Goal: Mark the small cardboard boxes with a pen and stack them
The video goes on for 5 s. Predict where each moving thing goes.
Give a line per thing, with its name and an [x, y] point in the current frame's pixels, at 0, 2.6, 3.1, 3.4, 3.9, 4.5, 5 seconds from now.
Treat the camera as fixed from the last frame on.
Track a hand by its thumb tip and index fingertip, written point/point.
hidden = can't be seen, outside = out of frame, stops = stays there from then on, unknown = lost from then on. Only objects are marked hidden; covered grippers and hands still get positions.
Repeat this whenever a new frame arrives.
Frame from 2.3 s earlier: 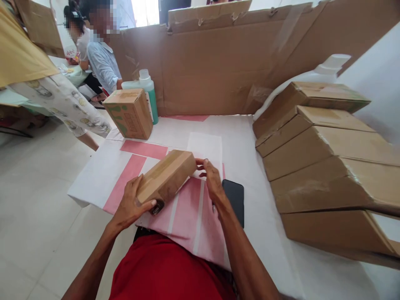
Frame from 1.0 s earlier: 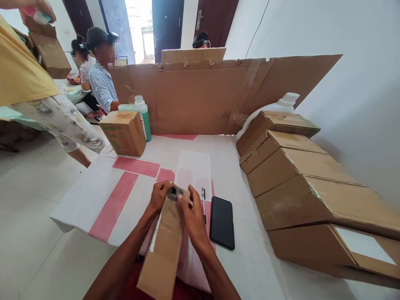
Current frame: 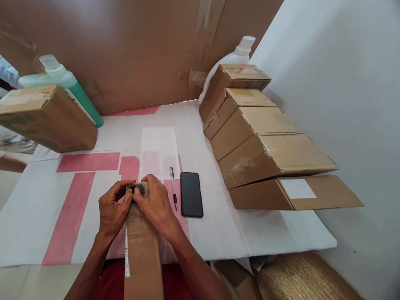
narrow cardboard box with torn label: [143, 246] hidden outside outside [132, 255] [137, 247] [114, 261]
black smartphone: [191, 194] [125, 220] [127, 217] [128, 219] [172, 208] [195, 199] [193, 208]
right hand: [138, 188]/[138, 186] [139, 200]/[114, 206] [141, 200]/[120, 201] [142, 201]/[120, 204] [184, 196]/[165, 194] [202, 190]/[199, 191] [162, 228]/[165, 199]

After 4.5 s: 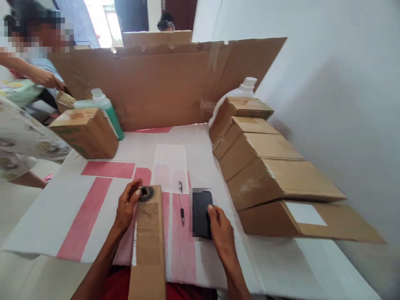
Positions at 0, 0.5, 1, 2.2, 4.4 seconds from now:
narrow cardboard box with torn label: [149, 242] [138, 238] [121, 230] [57, 150] [73, 150]
flat cardboard box with white label and printed text: [299, 220] [299, 220] [299, 220] hidden [158, 203]
left hand: [140, 190]/[140, 182] [131, 229]/[136, 205] [90, 227]/[115, 193] [63, 161]/[77, 160] [136, 244]/[121, 213]
right hand: [209, 206]/[206, 208] [170, 233]/[174, 209] [161, 199]/[148, 201] unknown

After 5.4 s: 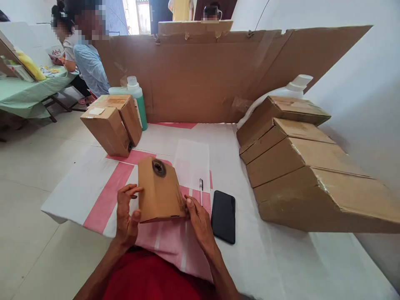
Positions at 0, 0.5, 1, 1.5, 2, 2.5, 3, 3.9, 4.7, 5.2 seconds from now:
flat cardboard box with white label and printed text: [160, 191] [164, 190] [174, 181] [166, 196] [176, 210] [173, 215] [173, 215] [169, 220] [174, 219] [175, 217]
clear pen with black grip: [201, 192] [201, 192] [201, 192] [201, 192] [201, 192] [201, 192] [201, 192] [185, 190] [229, 167] [206, 185]
left hand: [137, 209]/[141, 190] [150, 199]/[144, 186] [157, 193]/[148, 175] [144, 178]/[139, 167] [149, 209]/[148, 208] [163, 189]/[159, 178] [163, 189]/[159, 179] [163, 205]/[157, 177] stops
right hand: [188, 199]/[182, 197] [183, 197]/[179, 190] [194, 193]/[194, 181] [197, 198]/[196, 212] [187, 183]/[185, 178] [190, 189]/[192, 180] [211, 201]/[209, 205] [175, 188]/[173, 190] [215, 166]/[217, 174] [212, 191]/[216, 195]

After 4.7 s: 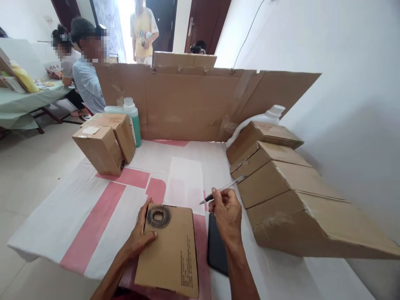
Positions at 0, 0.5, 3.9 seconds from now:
flat cardboard box with white label and printed text: [168, 248] [169, 246] [177, 242]
black smartphone: [217, 246] [217, 246] [224, 240]
clear pen with black grip: [223, 190] [200, 207] [200, 206]
left hand: [156, 230]/[150, 198] [156, 228]/[150, 198] [166, 224]/[157, 195]
right hand: [209, 188]/[211, 197] [206, 213]/[210, 217] [240, 229]/[218, 237]

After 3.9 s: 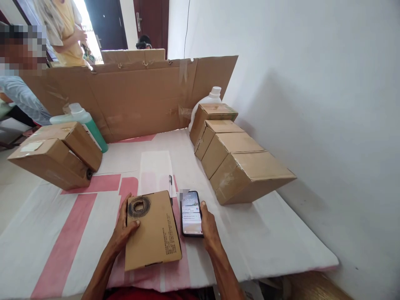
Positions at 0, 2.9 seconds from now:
flat cardboard box with white label and printed text: [152, 230] [81, 214]
black smartphone: [191, 213] [169, 216]
right hand: [201, 200]/[189, 213] [108, 221]/[115, 200]

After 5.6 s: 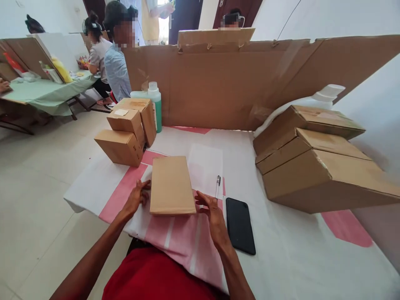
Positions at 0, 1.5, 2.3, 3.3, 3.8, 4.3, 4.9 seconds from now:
plain taped cardboard box: [172, 185] [181, 177] [179, 182] [182, 199] [194, 205] stops
clear pen with black grip: [217, 188] [217, 188] [217, 188] [217, 188] [224, 183] [256, 184] [244, 182]
left hand: [142, 179]/[151, 180] [152, 169]/[154, 167] [154, 193]/[154, 202] [177, 176]/[175, 165] [183, 180]/[181, 168] stops
right hand: [211, 196]/[196, 190] [213, 180]/[201, 186] [202, 186]/[197, 193] [221, 212]/[218, 223] [218, 192]/[225, 199] [244, 184]/[243, 185] [227, 175]/[223, 180]

